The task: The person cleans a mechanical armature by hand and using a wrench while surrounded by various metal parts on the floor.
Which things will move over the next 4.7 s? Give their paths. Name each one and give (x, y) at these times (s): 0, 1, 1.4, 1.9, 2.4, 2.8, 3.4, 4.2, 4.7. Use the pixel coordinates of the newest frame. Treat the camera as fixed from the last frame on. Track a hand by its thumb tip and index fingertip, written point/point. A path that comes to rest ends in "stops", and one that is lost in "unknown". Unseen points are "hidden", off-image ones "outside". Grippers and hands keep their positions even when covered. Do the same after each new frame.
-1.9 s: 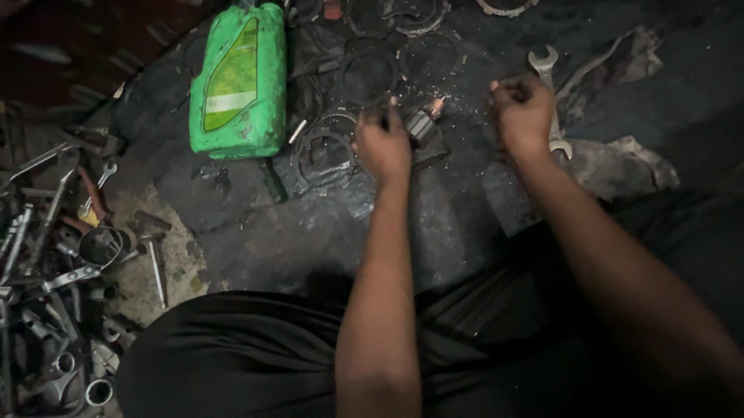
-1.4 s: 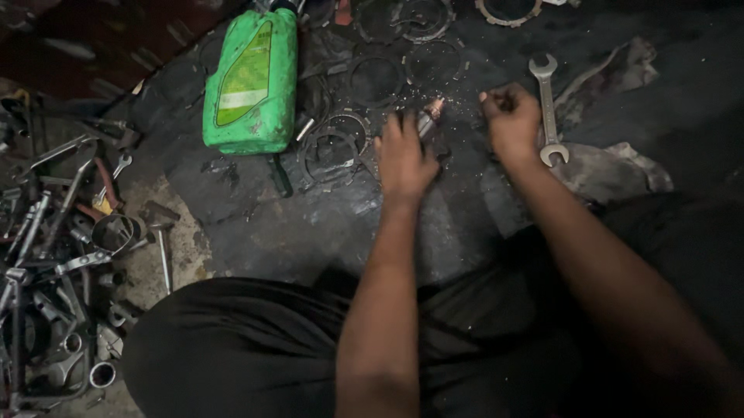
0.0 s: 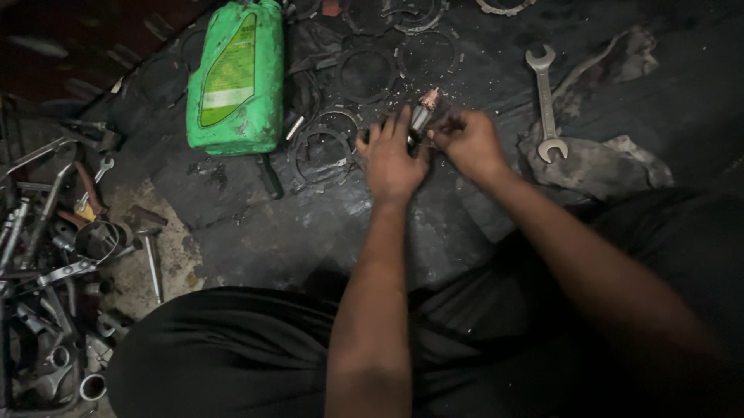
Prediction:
left hand: (430, 137)/(405, 103) (427, 144)/(412, 105) (429, 140)/(401, 112) (431, 148)/(403, 110) (429, 151)/(411, 109) (429, 152)/(410, 109) (430, 143)/(400, 116) (429, 141)/(397, 125) (427, 150)/(403, 118)
right hand: (432, 135)/(435, 133) (453, 120)/(448, 116) (450, 122)/(452, 117) (440, 132)/(441, 130) (441, 132)/(440, 131) (438, 133)/(436, 136) (460, 122)/(463, 114) (435, 140)/(438, 137) (436, 140)/(435, 139)

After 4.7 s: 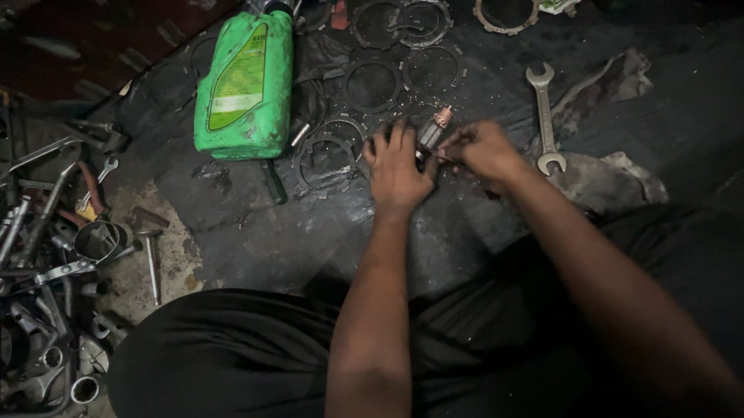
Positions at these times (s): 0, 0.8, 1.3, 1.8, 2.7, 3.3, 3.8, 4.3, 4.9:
left hand: (434, 159)/(411, 128) (436, 159)/(409, 130) (436, 160)/(410, 131) (436, 149)/(406, 133) (434, 149)/(407, 131) (431, 142)/(399, 120) (431, 154)/(401, 121) stops
right hand: (443, 150)/(442, 149) (451, 144)/(445, 144) (460, 134)/(455, 134) (463, 113)/(477, 102) (472, 114)/(471, 104) (460, 132)/(458, 124) (444, 145)/(438, 141) (446, 141)/(442, 141) (448, 140)/(444, 139)

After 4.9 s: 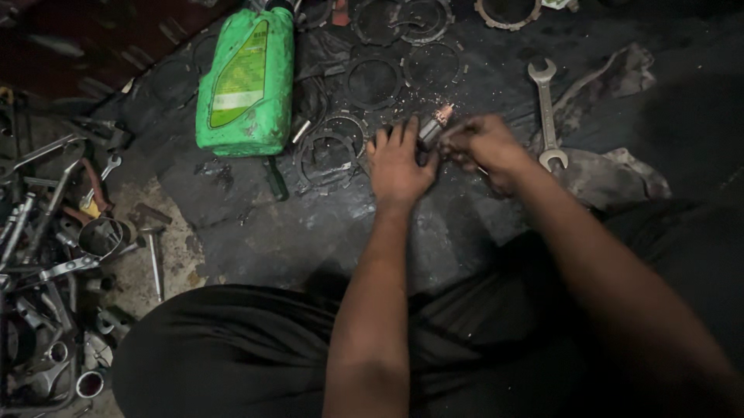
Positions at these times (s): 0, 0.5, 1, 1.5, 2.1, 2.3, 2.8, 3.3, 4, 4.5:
scissors with dark handles: (477, 167) (481, 152) (465, 161) (464, 161) (474, 163) (471, 165) (494, 157) (473, 160) (473, 162) (464, 159)
left hand: (435, 153)/(412, 115) (437, 145)/(405, 119) (431, 153)/(401, 126) (433, 148)/(404, 125) (433, 152)/(407, 125) (432, 151)/(408, 126) (437, 140)/(403, 127) (432, 147)/(404, 115) (433, 148)/(409, 118) (430, 149)/(408, 120)
right hand: (450, 137)/(446, 137) (473, 119)/(473, 117) (448, 141)/(443, 137) (450, 142)/(442, 136) (453, 139)/(444, 135) (447, 141)/(439, 139) (484, 113)/(477, 111) (451, 137)/(446, 133) (452, 134)/(445, 133) (449, 134)/(446, 126)

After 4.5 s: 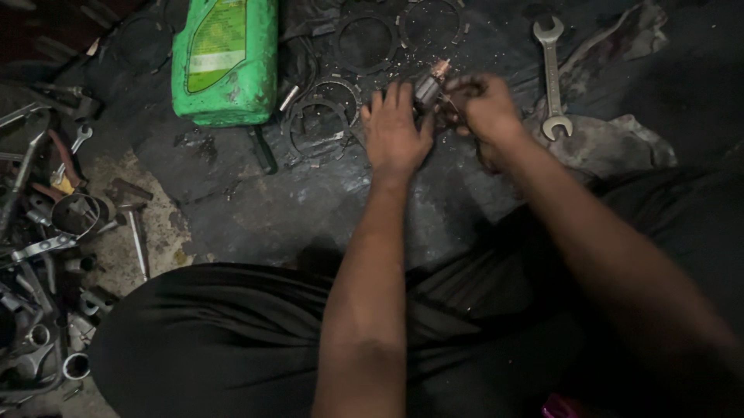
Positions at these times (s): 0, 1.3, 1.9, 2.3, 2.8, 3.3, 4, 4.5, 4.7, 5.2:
motor armature with copper end: (427, 88) (426, 88) (424, 86) (428, 94) (420, 91) (422, 97) (413, 97) stops
large open-ended wrench: (552, 79) (547, 34) (640, 22) (546, 72) (473, 110) (549, 23) (458, 113) (485, 61) (614, 6) (541, 74)
scissors with dark handles: (467, 125) (479, 154) stops
left hand: (429, 116)/(406, 83) (431, 108)/(403, 73) (431, 105)/(398, 74) (437, 112)/(403, 81) (432, 106)/(399, 80) (429, 118)/(400, 84) (423, 114)/(393, 81) stops
right hand: (449, 99)/(447, 90) (547, 65)/(561, 56) (584, 52)/(562, 61) (519, 91)/(523, 74) (493, 135)/(493, 122) (555, 78)/(550, 59) (466, 134)/(464, 139) (494, 79)/(479, 94) (589, 28)/(571, 45) (535, 80)/(530, 89)

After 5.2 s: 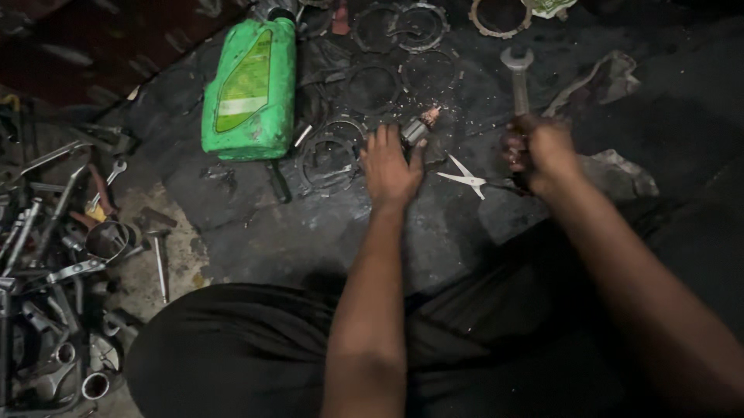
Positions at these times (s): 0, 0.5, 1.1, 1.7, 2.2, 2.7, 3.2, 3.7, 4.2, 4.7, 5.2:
large open-ended wrench: (522, 114) (518, 96) (475, 129) (481, 130) (491, 121) (481, 133) (472, 144) (463, 156) (523, 76) (488, 100) (471, 109)
right hand: (520, 119)/(516, 127) (504, 108)/(501, 126) (483, 140)/(490, 162) (482, 140)/(494, 157) (494, 135)/(520, 143) (515, 81)/(512, 91) (545, 79)/(529, 104) (475, 161)/(478, 159) (519, 87)/(521, 104) (492, 112)/(495, 112) (483, 126)/(490, 136)

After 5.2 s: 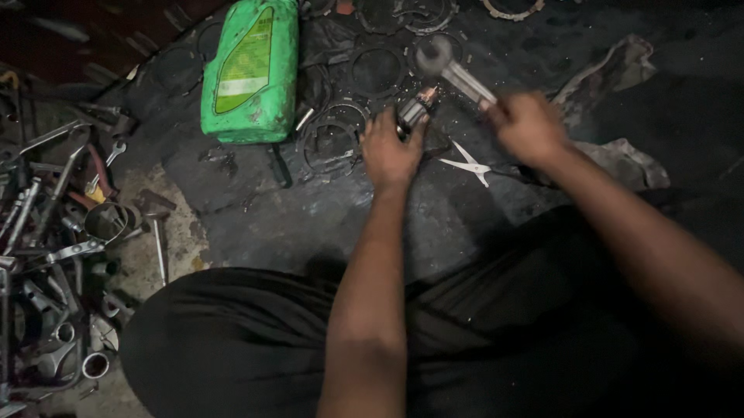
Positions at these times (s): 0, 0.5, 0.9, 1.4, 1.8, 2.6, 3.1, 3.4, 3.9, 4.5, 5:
large open-ended wrench: (479, 93) (487, 57) (524, 55) (531, 59) (485, 89) (470, 118) (464, 115) (474, 129) (471, 136) (492, 114) (513, 92)
right hand: (491, 111)/(498, 122) (492, 83)/(497, 87) (528, 96)/(515, 83) (530, 73)/(528, 79) (489, 99)/(490, 122) (472, 125)/(478, 142) (467, 120)/(481, 132) (483, 133)/(480, 132) (479, 156)/(480, 152) (505, 95)/(504, 82) (498, 98)/(499, 105)

